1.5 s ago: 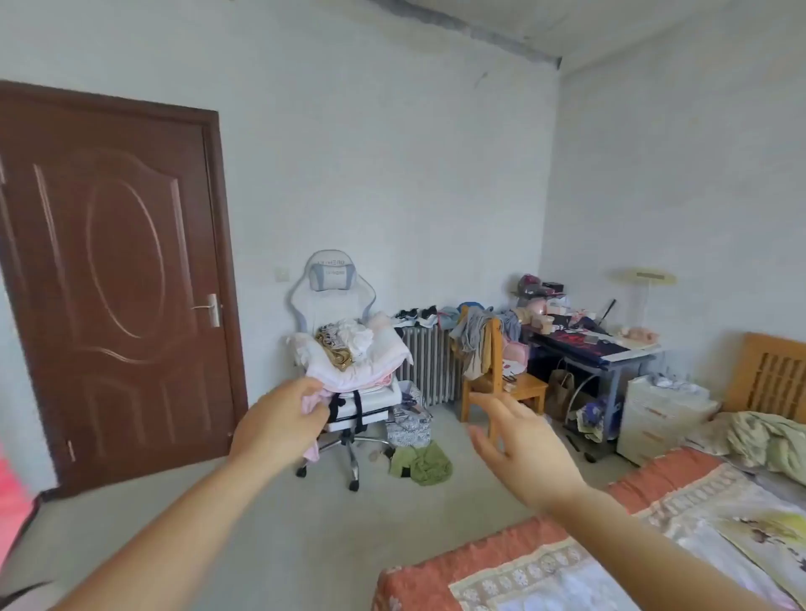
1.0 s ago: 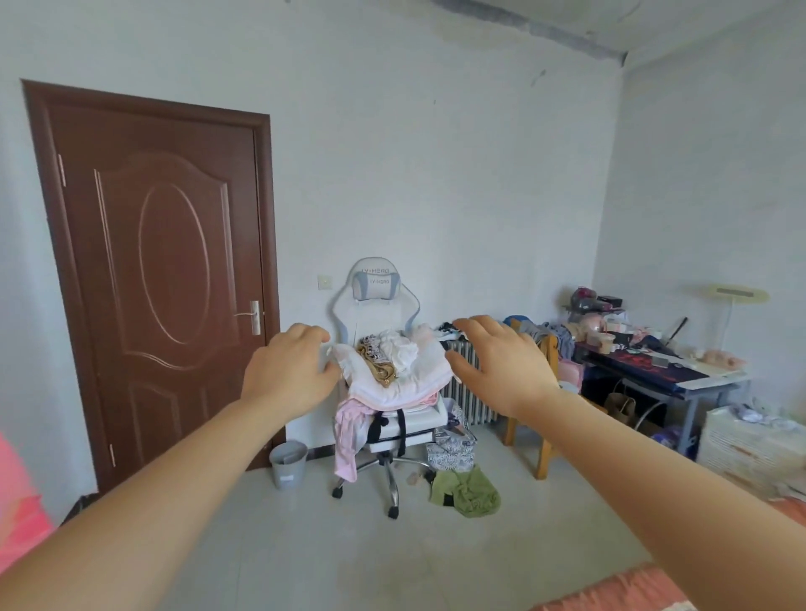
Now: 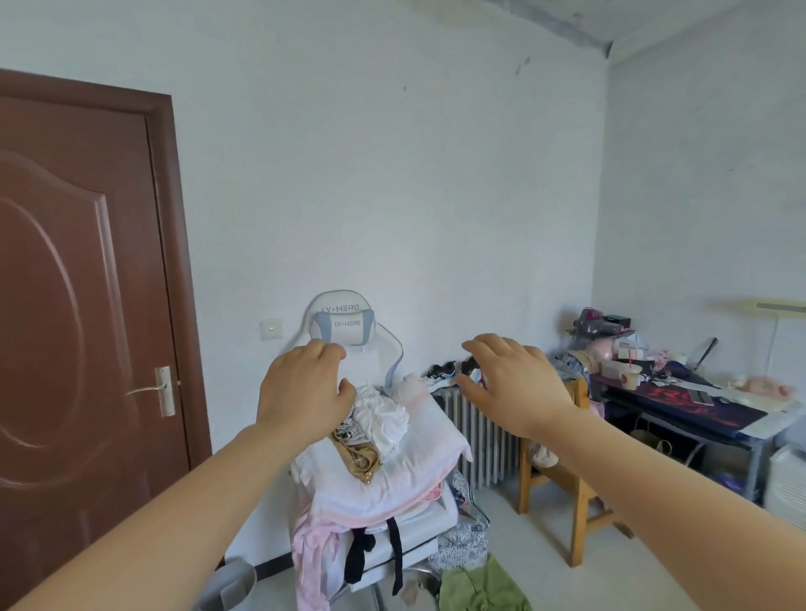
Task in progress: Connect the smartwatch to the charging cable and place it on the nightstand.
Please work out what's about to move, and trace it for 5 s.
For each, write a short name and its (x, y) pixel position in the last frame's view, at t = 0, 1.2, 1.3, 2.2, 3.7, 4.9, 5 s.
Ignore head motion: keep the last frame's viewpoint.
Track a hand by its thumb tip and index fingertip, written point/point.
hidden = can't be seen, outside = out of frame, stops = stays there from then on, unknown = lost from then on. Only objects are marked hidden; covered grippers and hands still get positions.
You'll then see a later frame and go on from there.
left hand: (344, 375)/(341, 349) (566, 328)/(570, 320) (586, 330)/(590, 321) (732, 322)/(735, 317) outside outside outside
right hand: (458, 373)/(464, 341) (638, 341)/(654, 333) (657, 342)/(674, 333) (802, 329)/outside outside outside outside

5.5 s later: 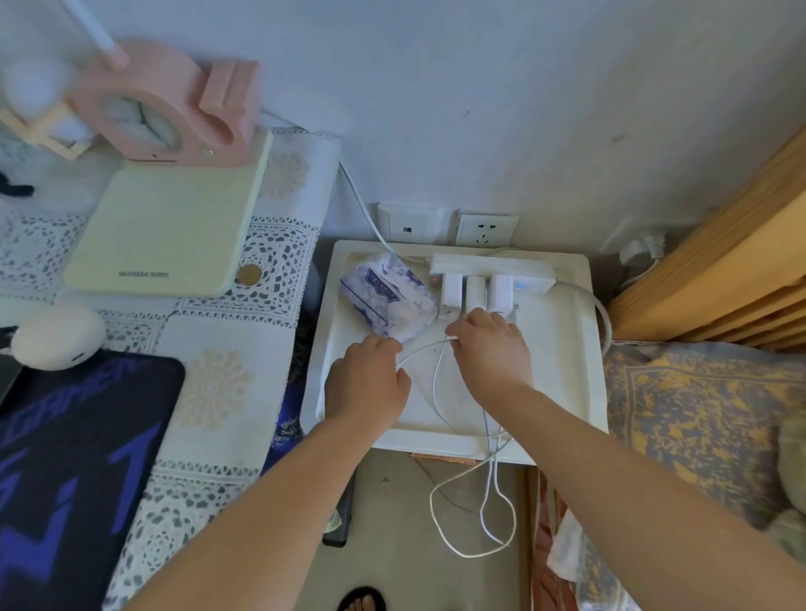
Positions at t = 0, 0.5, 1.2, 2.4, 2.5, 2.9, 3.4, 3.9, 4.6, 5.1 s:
black smartwatch: (6, 375) (6, 375) (2, 361) (72, 231) (189, 247) (405, 287) (456, 299) (440, 273) (477, 290) (447, 339)
thin white watch charging cable: (437, 359) (445, 368) (379, 272) (421, 361) (430, 370) (540, 450) (546, 413) (550, 389) (537, 380) (493, 438)
left hand: (400, 359)/(399, 335) (391, 319)/(393, 287) outside outside (121, 217)/(139, 198) (410, 254)/(410, 247) (496, 324)/(462, 256) (422, 291)/(440, 214) (476, 273)/(483, 234) (432, 310)/(447, 299)
right hand: (471, 344)/(453, 332) (483, 307)/(475, 305) (358, 289)/(325, 240) (384, 295)/(359, 272) (415, 279)/(403, 272) (613, 273)/(600, 267) (519, 345)/(525, 307) (562, 284)/(537, 285) (537, 310)/(496, 305) (428, 398)/(449, 278)

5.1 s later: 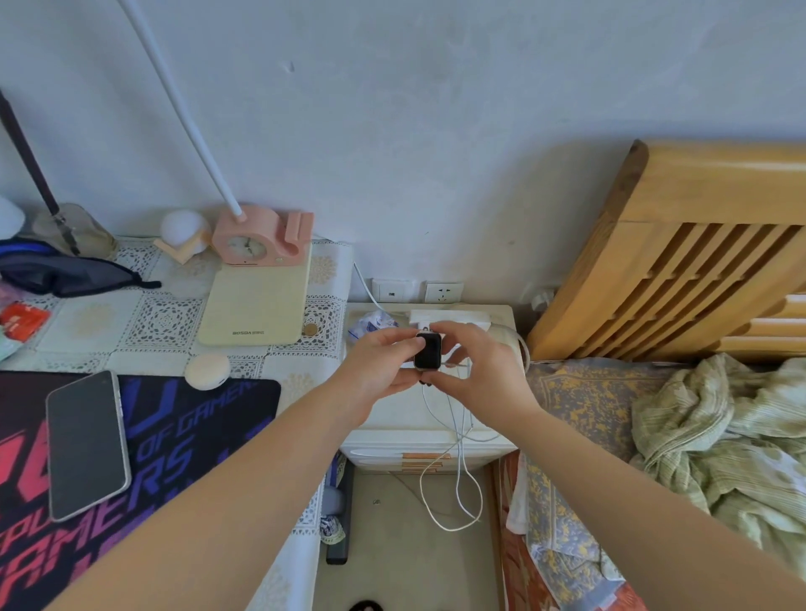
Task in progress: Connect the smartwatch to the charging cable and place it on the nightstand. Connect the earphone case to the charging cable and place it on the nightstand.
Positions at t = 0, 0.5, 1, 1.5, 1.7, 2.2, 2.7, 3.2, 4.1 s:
black smartwatch: (428, 352) (413, 383) (387, 388) (369, 385) (369, 386) (369, 388) stops
thin white watch charging cable: (453, 403) (448, 369) (461, 382) (450, 374) (452, 374) (452, 374) (437, 386) stops
white earphone charging cable: (457, 483) (457, 483) (457, 483) (457, 483) (457, 483) (457, 483) (457, 483) (453, 412) (452, 418)
left hand: (422, 338)/(428, 333) (396, 405)/(419, 380) (389, 394)/(403, 382) (372, 401)/(375, 375) (374, 402)/(382, 379) (370, 406)/(359, 383) (404, 403)/(396, 378) (442, 441)/(442, 430) (453, 435)/(459, 432)
right hand: (423, 374)/(428, 325) (407, 401)/(414, 367) (386, 402)/(389, 374) (374, 395)/(371, 372) (377, 399)/(371, 377) (368, 397)/(376, 371) (480, 391)/(477, 372) (465, 422)/(459, 412) (453, 387)/(452, 386)

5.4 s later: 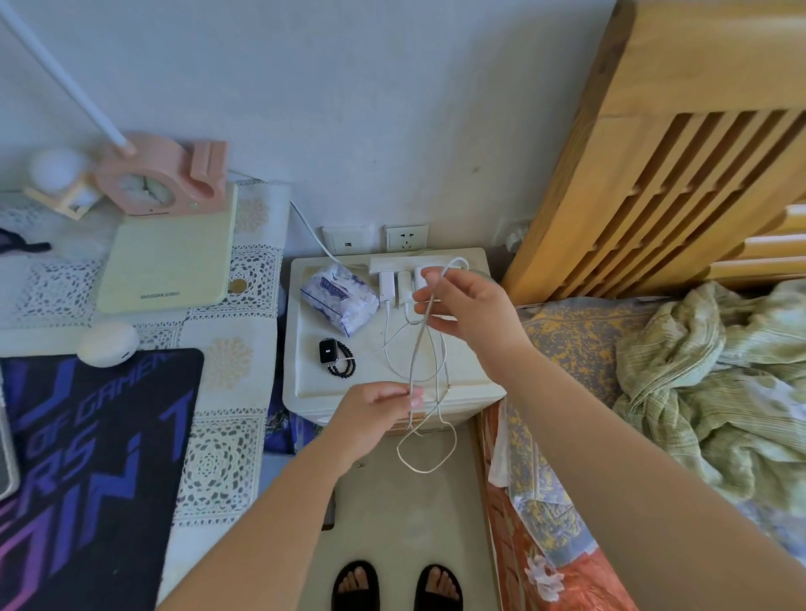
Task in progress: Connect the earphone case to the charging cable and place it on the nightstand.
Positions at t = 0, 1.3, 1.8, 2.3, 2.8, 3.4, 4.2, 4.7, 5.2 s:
round cream earphone case: (107, 343) (107, 343) (107, 343) (107, 343) (107, 343) (111, 336) (246, 279) (342, 276) (332, 286)
white earphone charging cable: (419, 340) (465, 196) (495, 87) (454, 471) (344, 599) (215, 551) (292, 448) (389, 512) (422, 549)
left hand: (422, 398)/(429, 393) (403, 358)/(421, 356) (455, 276)/(482, 287) (413, 419)/(425, 419) (208, 364)/(221, 346) (109, 334)/(80, 344) (213, 242)/(247, 254) (326, 252)/(360, 244) (342, 291)/(329, 245)
right hand: (432, 275)/(419, 279) (466, 310)/(453, 264) (464, 348)/(435, 301) (430, 348)/(390, 304) (257, 381)/(214, 386) (160, 377)/(146, 352) (266, 335)/(256, 314) (345, 335)/(338, 333) (367, 331)/(367, 348)

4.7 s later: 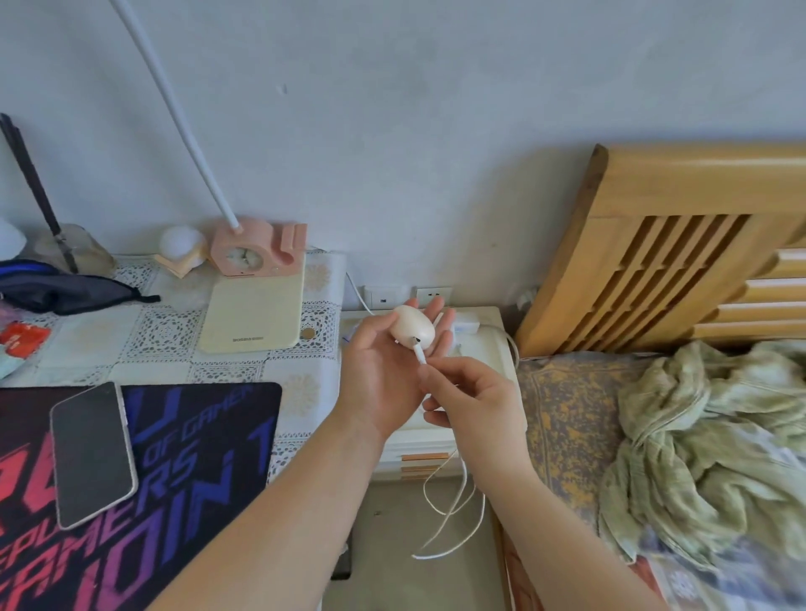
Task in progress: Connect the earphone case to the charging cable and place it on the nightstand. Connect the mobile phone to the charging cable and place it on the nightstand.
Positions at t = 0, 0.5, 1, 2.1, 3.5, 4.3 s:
round cream earphone case: (412, 328) (406, 335) (411, 333) (401, 355) (397, 379) (397, 379)
white earphone charging cable: (461, 485) (477, 514) (464, 504) (423, 463) (403, 462) (398, 471)
white phone charging cable: (435, 505) (435, 505) (435, 505) (435, 505) (435, 505) (469, 392)
left hand: (407, 311)/(428, 306) (417, 338)/(409, 307) (415, 322)/(418, 299) (391, 348)/(403, 347) (391, 399)/(385, 391) (477, 411)/(482, 404)
right hand: (423, 367)/(418, 366) (435, 366)/(434, 378) (436, 360)/(435, 368) (406, 391)/(403, 391) (398, 401)/(397, 401) (468, 376)/(474, 382)

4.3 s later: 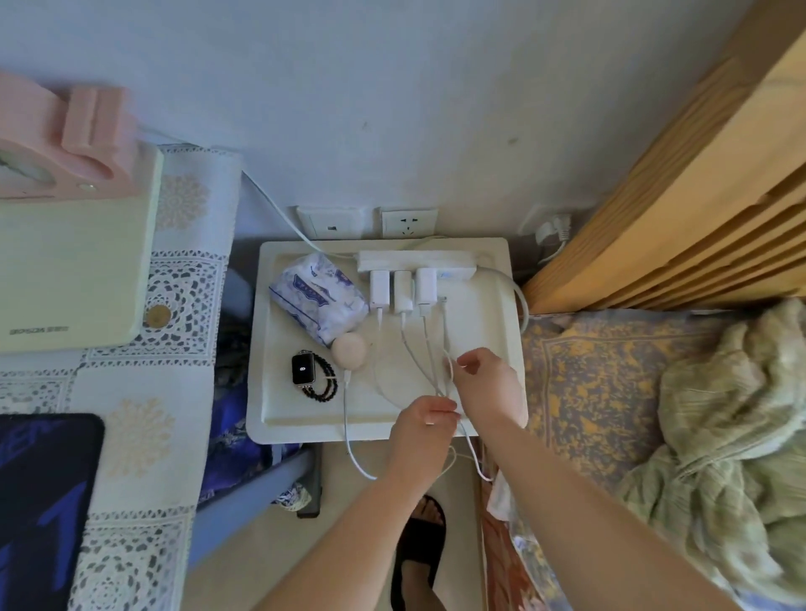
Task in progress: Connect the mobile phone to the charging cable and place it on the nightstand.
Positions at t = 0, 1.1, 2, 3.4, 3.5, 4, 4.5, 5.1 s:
black smartphone: outside outside outside outside outside hidden hidden (441, 383)
left hand: (458, 419)/(466, 410) (429, 486)/(453, 411) outside outside outside (649, 381)/(481, 252) (724, 379)/(540, 257) (516, 348)/(407, 258)
right hand: (451, 355)/(460, 359) (561, 480)/(534, 439) outside outside outside outside outside unknown

